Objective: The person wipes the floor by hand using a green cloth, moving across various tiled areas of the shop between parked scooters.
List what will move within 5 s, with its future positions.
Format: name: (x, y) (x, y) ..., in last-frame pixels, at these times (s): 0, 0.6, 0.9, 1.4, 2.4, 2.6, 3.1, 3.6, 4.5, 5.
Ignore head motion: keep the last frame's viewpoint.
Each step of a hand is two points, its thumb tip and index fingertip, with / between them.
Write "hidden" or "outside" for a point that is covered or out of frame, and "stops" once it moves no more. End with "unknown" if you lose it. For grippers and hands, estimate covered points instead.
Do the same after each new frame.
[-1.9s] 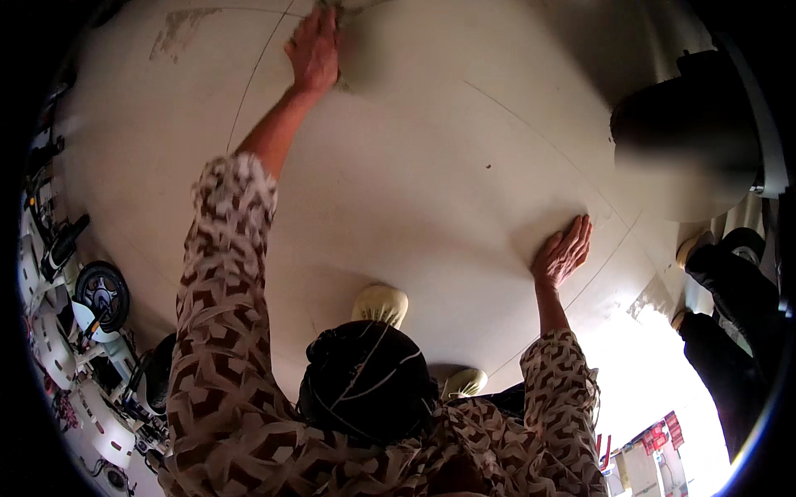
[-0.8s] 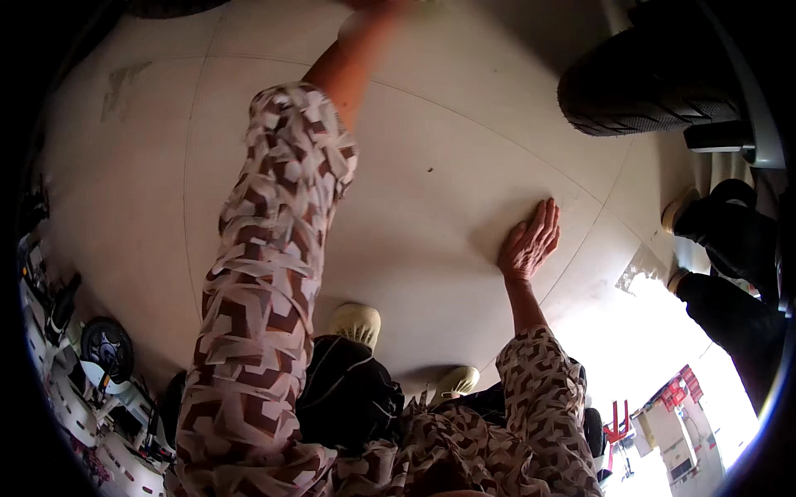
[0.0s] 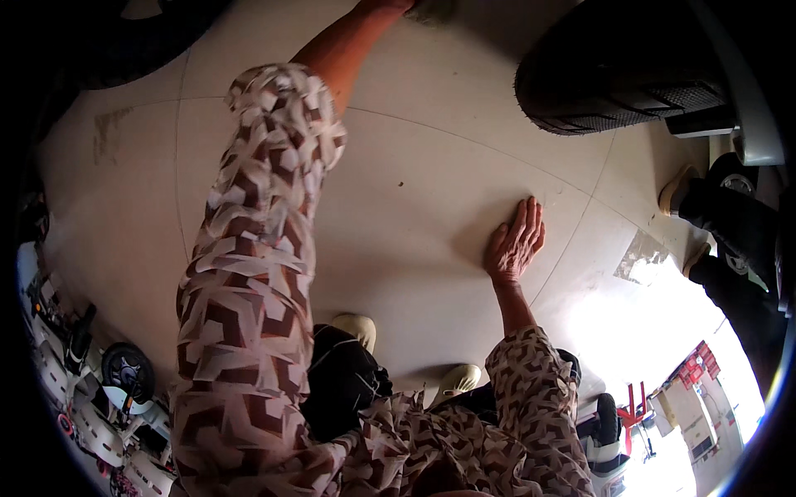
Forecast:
green cloth: (429, 10) (486, 27) (512, 92) (508, 142) (472, 228) (360, 253) (259, 231) (382, 194) (405, 194) (241, 245)
left hand: outside outside (550, 77)/(557, 62) (510, 126)/(518, 110) (463, 233)/(465, 199) (348, 253)/(330, 227) (265, 235)/(239, 232) (382, 205)/(361, 179) (398, 210)/(384, 179) (231, 261)/(218, 253)

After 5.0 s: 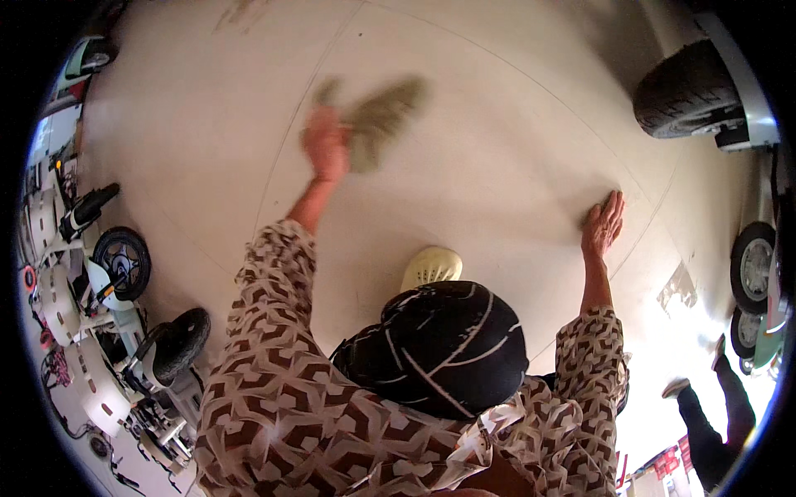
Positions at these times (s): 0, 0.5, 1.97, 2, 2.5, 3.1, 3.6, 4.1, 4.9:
green cloth: (371, 118) (230, 230) (198, 119) (198, 114) (221, 118) (299, 68) (474, 17) outside (224, 110)
left hand: (349, 131)/(339, 116) (220, 222)/(214, 223) (203, 120)/(194, 119) (197, 117)/(190, 118) (197, 128)/(189, 127) (246, 3)/outside (469, 11)/outside outside (202, 134)/(199, 134)
right hand: (602, 209)/(619, 196) (587, 216)/(608, 203) (445, 125)/(464, 93) (436, 125)/(454, 92) (436, 129)/(454, 96) (440, 128)/(460, 94) (446, 122)/(467, 92) (453, 128)/(475, 96) (442, 120)/(463, 86)

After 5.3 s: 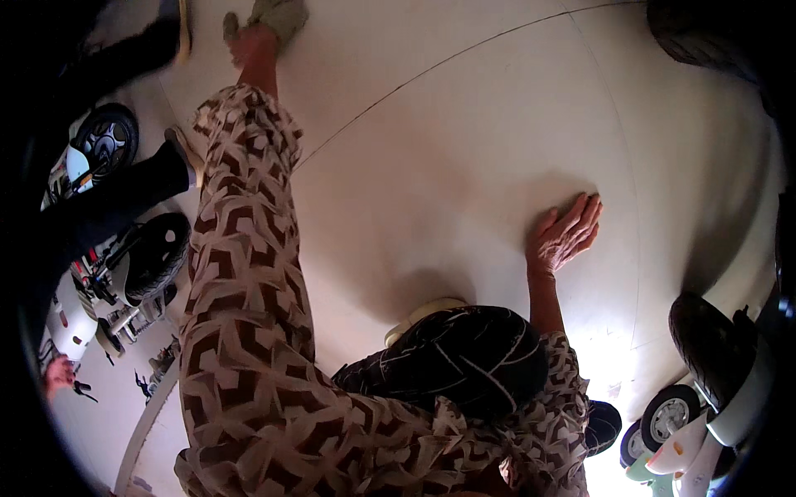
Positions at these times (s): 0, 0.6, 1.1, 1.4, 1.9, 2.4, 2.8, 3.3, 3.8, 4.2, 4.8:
green cloth: (271, 22) (453, 117) (246, 81) (291, 101) (273, 52) (365, 132) (504, 259) (552, 302) (564, 304) (673, 309) (584, 382)
left hand: (253, 32)/(249, 38) (432, 104)/(421, 71) (230, 75)/(228, 65) (267, 95)/(256, 77) (244, 51)/(243, 37) (350, 139)/(342, 114) (493, 251)/(503, 232) (543, 291)/(543, 291) (502, 257)/(497, 249) (511, 256)/(508, 242) (543, 283)/(530, 245)
right hand: (558, 208)/(586, 194) (540, 228)/(570, 214) (528, 226)/(562, 211) (534, 226)/(568, 213) (525, 222)/(563, 206) (543, 237)/(573, 226) (534, 218)/(547, 192) (556, 324)/(553, 299) (537, 328)/(543, 311) (655, 294)/(670, 286) (559, 392)/(569, 379)

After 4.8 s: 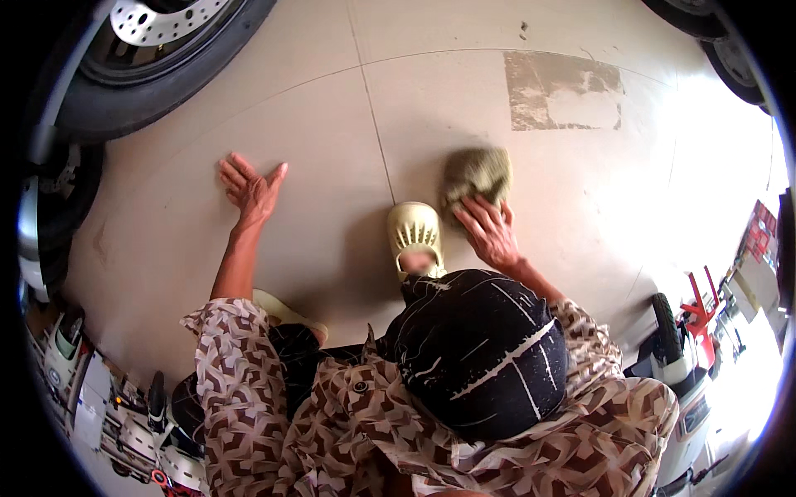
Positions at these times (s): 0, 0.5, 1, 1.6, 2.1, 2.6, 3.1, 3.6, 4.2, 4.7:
green cloth: (478, 181) (493, 4) (429, 65) (382, 49) (372, 75) (465, 95) (474, 95) (426, 1) outside outside
right hand: (466, 226)/(454, 201) outside (436, 109)/(417, 81) (393, 94)/(375, 69) (395, 116)/(379, 92) (463, 146)/(452, 117) (464, 136)/(462, 107) (383, 53)/(381, 19) outside outside

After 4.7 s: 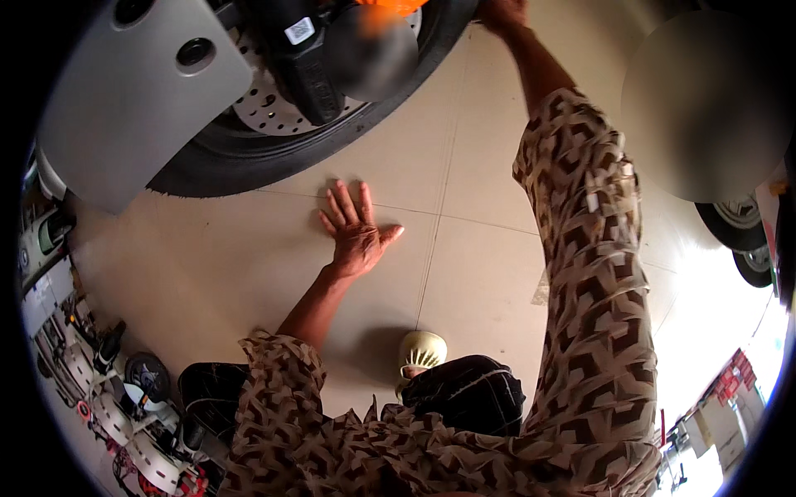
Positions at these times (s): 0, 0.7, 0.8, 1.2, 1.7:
green cloth: (523, 65) (467, 99) (449, 122) (467, 259) (666, 99)
right hand: (463, 8)/outside (453, 126)/(451, 97) (443, 157)/(434, 129) (488, 294)/(469, 279) (628, 75)/(648, 70)

